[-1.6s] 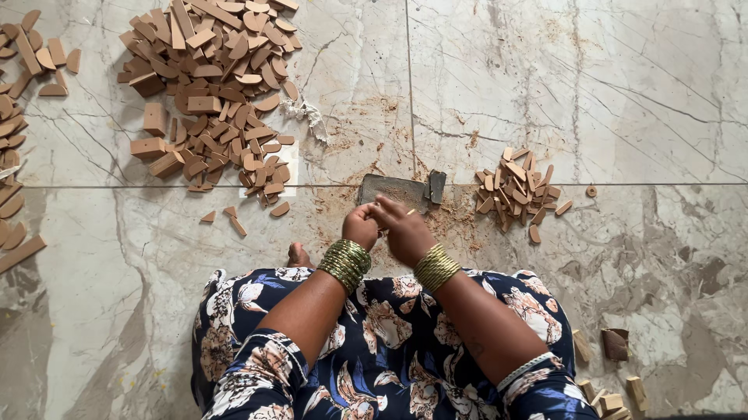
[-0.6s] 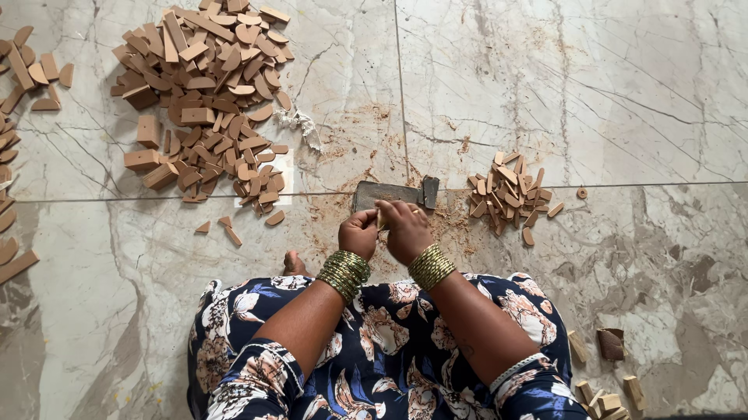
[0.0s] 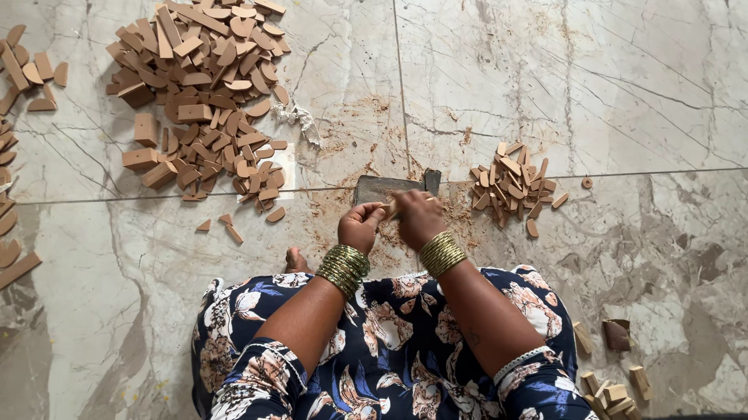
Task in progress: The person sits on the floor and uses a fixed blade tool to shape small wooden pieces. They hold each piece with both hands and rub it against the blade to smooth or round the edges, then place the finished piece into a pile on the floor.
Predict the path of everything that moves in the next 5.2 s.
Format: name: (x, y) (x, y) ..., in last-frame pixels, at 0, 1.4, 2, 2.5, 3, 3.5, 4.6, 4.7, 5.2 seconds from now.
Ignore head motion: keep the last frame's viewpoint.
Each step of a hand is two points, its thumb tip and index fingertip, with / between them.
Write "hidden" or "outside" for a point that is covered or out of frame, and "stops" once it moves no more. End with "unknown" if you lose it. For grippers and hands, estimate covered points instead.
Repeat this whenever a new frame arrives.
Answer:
small sandpaper-wrapped wooden block: (393, 208) (376, 216) (339, 214) (466, 231) (408, 221) (406, 216) (399, 228) (381, 242) (383, 245)
small flat rounded wooden piece: hidden hidden hidden (444, 220) (397, 216) (388, 217) (392, 217) (377, 212) (372, 196)
left hand: (382, 211)/(382, 207) (460, 184)/(463, 180) (447, 172)/(453, 168) (432, 204)/(451, 223) (394, 216)/(397, 205) (381, 211)/(390, 215) (385, 200)/(393, 211) (369, 194)/(378, 201) (366, 188)/(374, 195)
right hand: (403, 209)/(394, 193) (374, 218)/(370, 206) (337, 222)/(333, 204) (448, 233)/(454, 212) (414, 227)/(405, 195) (415, 211)/(401, 186) (407, 229)/(393, 206) (400, 249)/(384, 230) (401, 253)/(378, 239)

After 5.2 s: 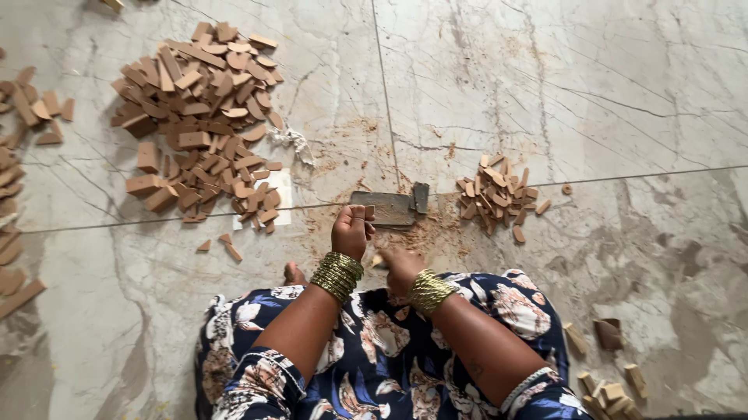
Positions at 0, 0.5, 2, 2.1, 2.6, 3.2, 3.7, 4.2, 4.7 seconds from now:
small sandpaper-wrapped wooden block: (379, 260) (390, 240) (380, 253) (386, 244) (387, 237) (387, 236) (395, 228) (400, 227) (402, 230)
small flat rounded wooden piece: (366, 212) (376, 227) hidden hidden (378, 243) (376, 239) (380, 239) (382, 237) (388, 230)
left hand: (360, 205)/(367, 212) (372, 220)/(372, 217) (376, 227)/(398, 235) (389, 241)/(399, 239) (377, 246)/(381, 245) (384, 244)/(390, 242) (384, 245)/(384, 238) (381, 238)/(385, 236) (380, 230)/(382, 224)
right hand: (396, 267)/(374, 254) (398, 253)/(392, 239) (394, 265)/(377, 226) (395, 259)/(384, 219) (400, 235)/(379, 207) (397, 242)/(382, 217) (400, 233)/(389, 210) (403, 229)/(396, 209) (408, 243)/(399, 219)

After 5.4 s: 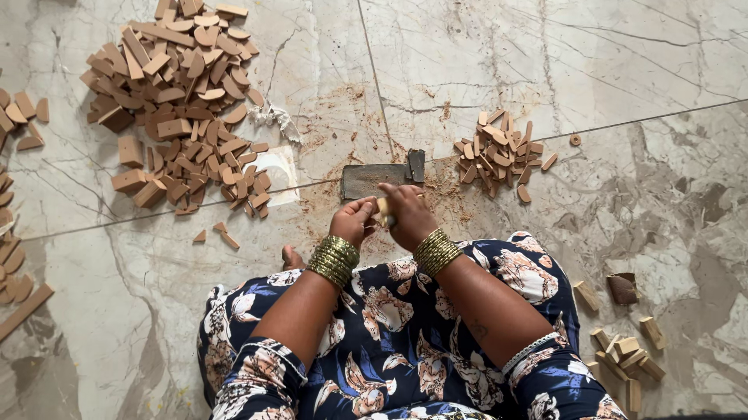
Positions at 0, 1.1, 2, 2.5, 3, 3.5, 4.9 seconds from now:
small sandpaper-wrapped wooden block: (385, 210) (389, 212) (399, 196) (397, 199) (398, 200) (474, 175) hidden
left hand: (370, 205)/(376, 203) (381, 208)/(381, 205) (372, 202)/(366, 200) (372, 203)/(369, 205) (376, 205)/(374, 204) (386, 199)/(389, 201) (441, 162)/(448, 155)
right hand: (391, 211)/(379, 183) (397, 215)/(391, 208) (402, 200)/(396, 177) (401, 204)/(399, 185) (387, 205)/(391, 191) (477, 153)/(475, 166) (426, 166)/(417, 161)

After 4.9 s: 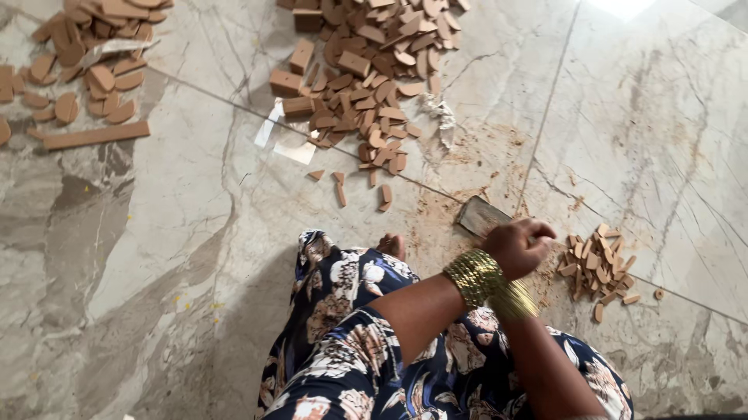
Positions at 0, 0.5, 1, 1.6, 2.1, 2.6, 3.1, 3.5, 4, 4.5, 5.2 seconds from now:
small sandpaper-wrapped wooden block: hidden (508, 267) (460, 256) (447, 253) (453, 258) (465, 254) (476, 251) (472, 251) (467, 252) (461, 254) (460, 258)
small thin brown wooden piece: hidden (475, 263) (456, 252) (439, 238) (442, 250) (447, 256) (453, 262) (435, 252) stops
left hand: (545, 241)/(550, 239) (470, 260)/(468, 266) (454, 249)/(458, 248) (442, 225)/(444, 227) (448, 248)/(451, 251) (439, 247)/(447, 247) (450, 252)/(453, 258) (444, 245)/(446, 251) (441, 240)/(444, 244) (439, 251)/(443, 249) (439, 256)/(441, 255)
right hand: (514, 231)/(505, 220) (484, 266)/(484, 259) (468, 265)/(467, 246) (453, 265)/(464, 231) (456, 268)/(465, 232) (452, 268)/(453, 236) (475, 274)/(495, 230) (457, 276)/(448, 232) (452, 280)/(448, 236) (470, 265)/(473, 224) (471, 275)/(473, 227)

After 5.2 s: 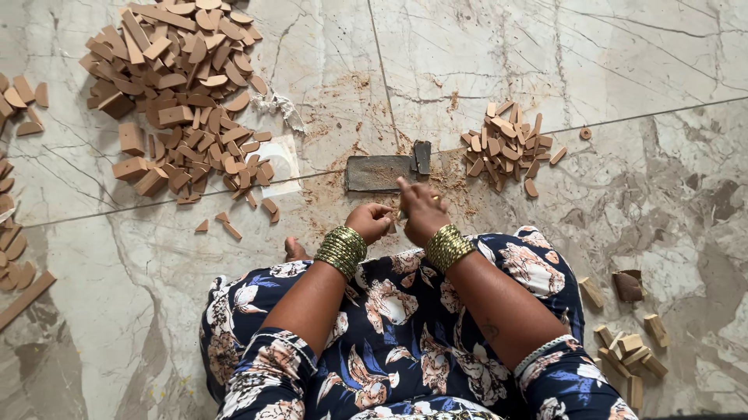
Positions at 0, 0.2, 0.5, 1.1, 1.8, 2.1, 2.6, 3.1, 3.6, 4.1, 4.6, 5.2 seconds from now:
small sandpaper-wrapped wooden block: (403, 210) (397, 229) (402, 211) (392, 212) (395, 213) (400, 216) (388, 214) (398, 206) (414, 204) (399, 208) (386, 219) (416, 197)
small thin brown wooden piece: (392, 217) (391, 224) (395, 217) (385, 205) (389, 212) (392, 216) (391, 212) (389, 208) (404, 211) (392, 211) (395, 204) (398, 197)
left hand: (392, 218)/(396, 215) (397, 230)/(398, 231) (395, 223)/(400, 219) (384, 203)/(385, 201) (388, 208)/(395, 209) (389, 212)/(393, 217) (386, 201)/(390, 207) (388, 207)/(394, 214) (401, 208)/(403, 217) (388, 206)/(386, 220) (380, 203)/(382, 217) (377, 193)/(393, 214)
right hand: (422, 218)/(398, 176) (401, 232)/(386, 194) (416, 225)/(400, 178) (407, 217)/(390, 182) (406, 213)/(383, 183) (407, 215)/(389, 184) (405, 223)/(380, 189) (402, 204)/(384, 180) (421, 214)/(408, 194) (409, 202)/(389, 185) (397, 222)/(378, 194) (419, 188)/(410, 179)

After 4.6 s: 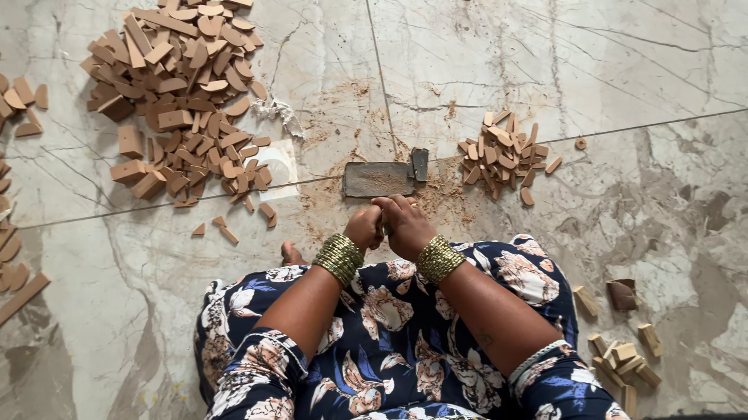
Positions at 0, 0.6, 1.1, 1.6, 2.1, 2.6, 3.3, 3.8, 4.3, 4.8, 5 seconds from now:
small sandpaper-wrapped wooden block: (383, 225) (413, 203) (432, 197) (317, 226) (402, 191) (451, 204) (401, 217) (415, 199) (409, 214) (403, 218) (391, 221)
small oblong brown wooden piece: (267, 210) (267, 210) (267, 210) (321, 207) (370, 205) (417, 202) (385, 207) (395, 214) (398, 215) (397, 213) (386, 195)
left hand: (378, 209)/(380, 223) (375, 199)/(390, 220) (402, 182)/(415, 189) (465, 173)/(471, 171) (458, 176)/(460, 165) (421, 207)/(422, 210) (379, 207)/(383, 214) (394, 207)/(384, 222) (396, 205)/(397, 217) (399, 212)/(403, 213) (380, 193)/(387, 197)
right hand: (394, 228)/(375, 200) (417, 195)/(407, 185) (432, 190)/(430, 181) (314, 222)/(299, 216) (384, 189)/(393, 168) (429, 206)/(432, 189) (408, 216)/(391, 185) (422, 204)/(407, 175) (407, 226)/(390, 200) (407, 225)/(393, 187) (400, 236)/(382, 207)

